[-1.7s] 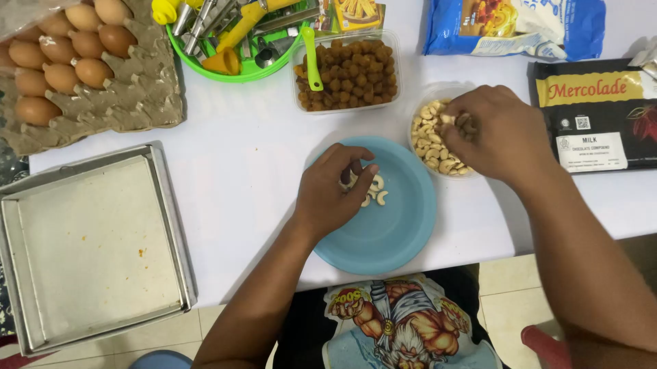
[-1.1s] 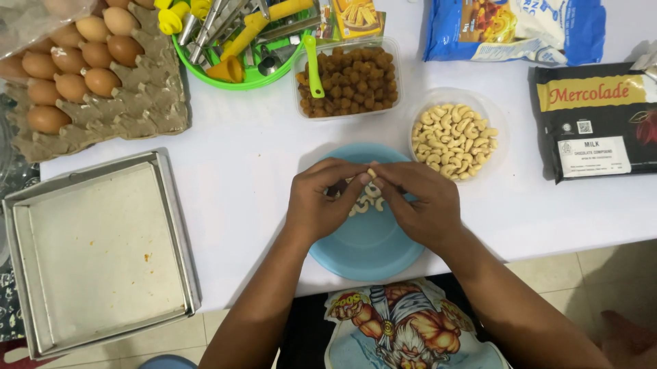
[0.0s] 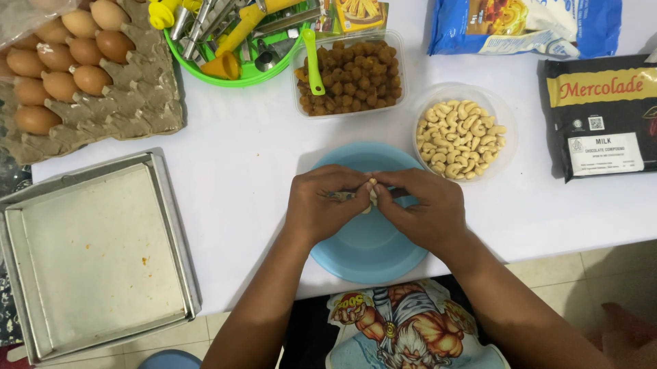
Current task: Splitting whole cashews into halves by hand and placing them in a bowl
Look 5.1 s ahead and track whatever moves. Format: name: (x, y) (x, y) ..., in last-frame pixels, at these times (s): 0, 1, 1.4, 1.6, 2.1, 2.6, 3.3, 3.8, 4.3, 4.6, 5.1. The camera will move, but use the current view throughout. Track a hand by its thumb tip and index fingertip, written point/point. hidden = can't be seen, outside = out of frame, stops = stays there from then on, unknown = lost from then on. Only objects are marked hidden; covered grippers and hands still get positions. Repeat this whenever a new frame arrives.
cashew nut: (373, 182) (374, 189) (374, 188) (375, 189) (378, 186) (384, 195) (370, 219) (349, 231) stops
left hand: (371, 182)/(372, 176) (371, 192)/(371, 186) (373, 191)/(371, 184) (372, 190)/(371, 181) (367, 190)/(368, 182) (368, 207)/(371, 198) (333, 213)/(342, 206) (320, 210)/(332, 199) (330, 200)/(335, 189) (340, 202)/(347, 188) (342, 206)/(350, 192)
right hand: (377, 185)/(377, 175) (377, 186)/(379, 188) (377, 186)/(381, 186) (382, 185)/(383, 183) (390, 186)/(394, 180) (396, 197)/(396, 190) (380, 222)/(374, 215) (365, 220)/(362, 214) (460, 154)/(462, 138) (461, 162)/(464, 142) (471, 165)/(467, 149)

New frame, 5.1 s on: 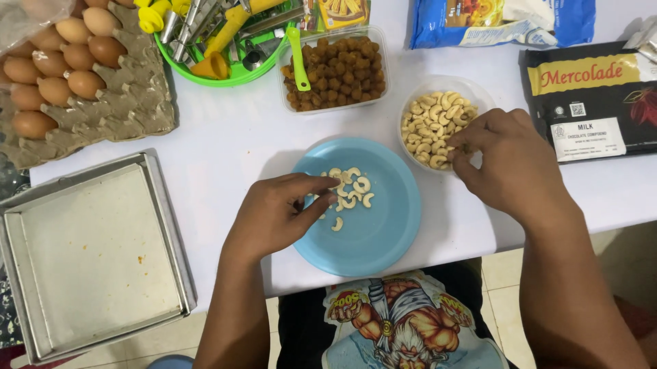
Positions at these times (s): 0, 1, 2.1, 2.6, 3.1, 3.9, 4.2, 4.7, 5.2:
cashew nut: hidden (391, 166) (364, 177) (362, 180) (362, 184) (365, 181) (365, 183) (359, 177) (363, 169)
left hand: (330, 197)/(338, 184) (373, 172)/(381, 162) (361, 184)/(360, 174) (365, 185)/(360, 174) (362, 190)/(358, 182) (366, 189)/(362, 181) (367, 189)/(363, 182) (357, 186)/(359, 177) (360, 170)/(361, 162)
right hand: (458, 156)/(454, 140) (390, 174)/(399, 167) (369, 177)/(364, 165) (368, 181)/(363, 175) (366, 185)/(363, 180) (367, 181)/(370, 180) (369, 180)/(371, 181) (364, 177)/(362, 165) (370, 172)/(365, 168)

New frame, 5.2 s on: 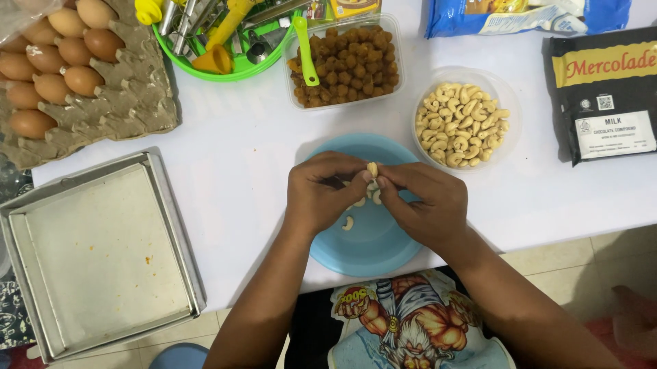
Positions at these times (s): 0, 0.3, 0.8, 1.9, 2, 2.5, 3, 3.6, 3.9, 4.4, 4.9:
cashew nut: (373, 170) (373, 171) (371, 177) (372, 184) (371, 185) (372, 184) (372, 182) (368, 231) (363, 228) (358, 233) (358, 233)
left hand: (369, 171)/(370, 163) (370, 174)/(371, 164) (374, 183)/(371, 173) (370, 192)/(368, 182) (369, 192)/(368, 182) (369, 193)/(368, 183) (363, 189)/(368, 181) (334, 217)/(328, 217) (325, 221)/(328, 218) (317, 200)/(318, 194) (335, 194)/(330, 192)
right hand: (379, 174)/(375, 170) (381, 174)/(377, 169) (376, 179)/(377, 169) (377, 186)/(372, 178) (376, 186)/(372, 179) (376, 185)/(373, 177) (385, 187)/(380, 170) (376, 233)/(372, 230) (368, 233)/(373, 229) (422, 177)/(414, 169) (446, 150)/(441, 131)

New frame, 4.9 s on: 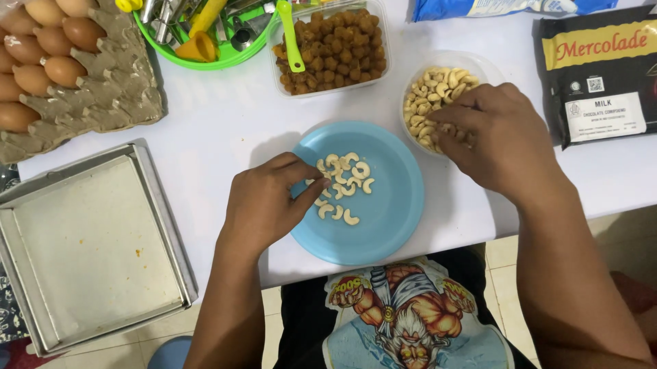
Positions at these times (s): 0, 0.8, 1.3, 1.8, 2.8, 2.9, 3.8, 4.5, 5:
cashew nut: hidden (386, 162) (376, 168) (375, 173) (352, 202) stops
cashew nut: hidden hidden hidden hidden hidden hidden (384, 163) (353, 169) (349, 168)
left hand: (326, 180)/(321, 178) (376, 167)/(381, 160) (373, 173)/(372, 165) (371, 176)/(372, 170) (295, 156)/(303, 147) (296, 156)/(305, 148) (359, 176)/(367, 165) (350, 175)/(351, 165) (348, 175)/(349, 164)
right hand: (438, 134)/(432, 114) (391, 167)/(398, 172) (377, 174)/(383, 171) (380, 176)/(379, 169) (445, 123)/(447, 106) (452, 113)/(455, 87) (381, 171)/(390, 155) (359, 178)/(360, 165) (356, 173)/(355, 161)

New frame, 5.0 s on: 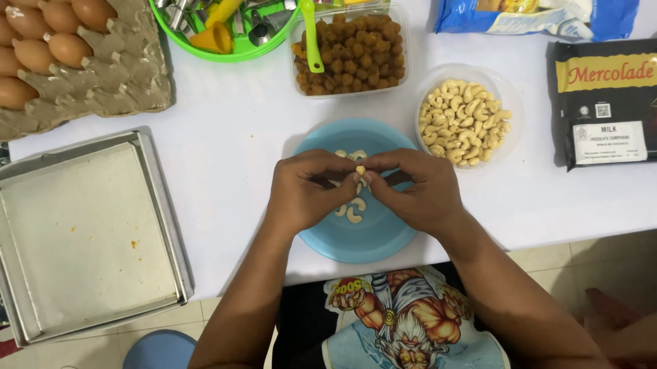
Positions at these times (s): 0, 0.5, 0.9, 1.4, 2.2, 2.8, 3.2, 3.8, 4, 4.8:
cashew nut: (360, 170) (357, 171) (359, 174) (361, 177) (381, 203) stops
cashew nut: hidden hidden hidden hidden hidden hidden hidden (465, 135) (463, 135) (394, 168)
left hand: (358, 177)/(360, 165) (356, 180)/(354, 171) (359, 182)/(357, 173) (354, 184)/(355, 175) (330, 197)/(341, 187) (333, 191)/(344, 184) (342, 180)/(347, 175) (346, 181)/(348, 177) (351, 182)/(353, 178) (384, 175)/(388, 168)
right hand: (367, 175)/(367, 163) (364, 175)/(362, 165) (362, 181)/(365, 170) (362, 177)/(368, 171) (387, 209)/(382, 199) (409, 183)/(393, 168) (483, 134)/(475, 108) (470, 142)/(467, 123) (469, 138)/(469, 125) (399, 177)/(419, 157)

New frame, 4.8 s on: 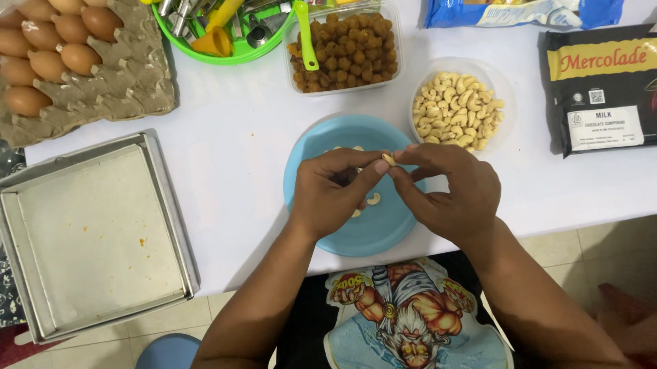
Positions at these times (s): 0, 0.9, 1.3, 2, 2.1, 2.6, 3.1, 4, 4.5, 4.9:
cashew nut: (388, 159) (376, 169) (372, 172) (368, 171) (368, 170) (368, 168) (371, 176) (383, 185) stops
left hand: (379, 166)/(382, 159) (373, 176)/(372, 170) (372, 179)/(371, 172) (370, 180)/(369, 174) (367, 179)/(367, 173) (370, 178)/(366, 173) (371, 183)/(368, 176) (345, 182)/(351, 174) (367, 161)/(366, 158) (349, 157)/(355, 147)
right hand: (393, 167)/(411, 147) (384, 174)/(380, 167) (383, 177)/(377, 170) (369, 173)/(375, 172) (368, 173)/(375, 170) (373, 171)/(371, 165) (378, 174)/(375, 171) (401, 186)/(392, 162) outside outside

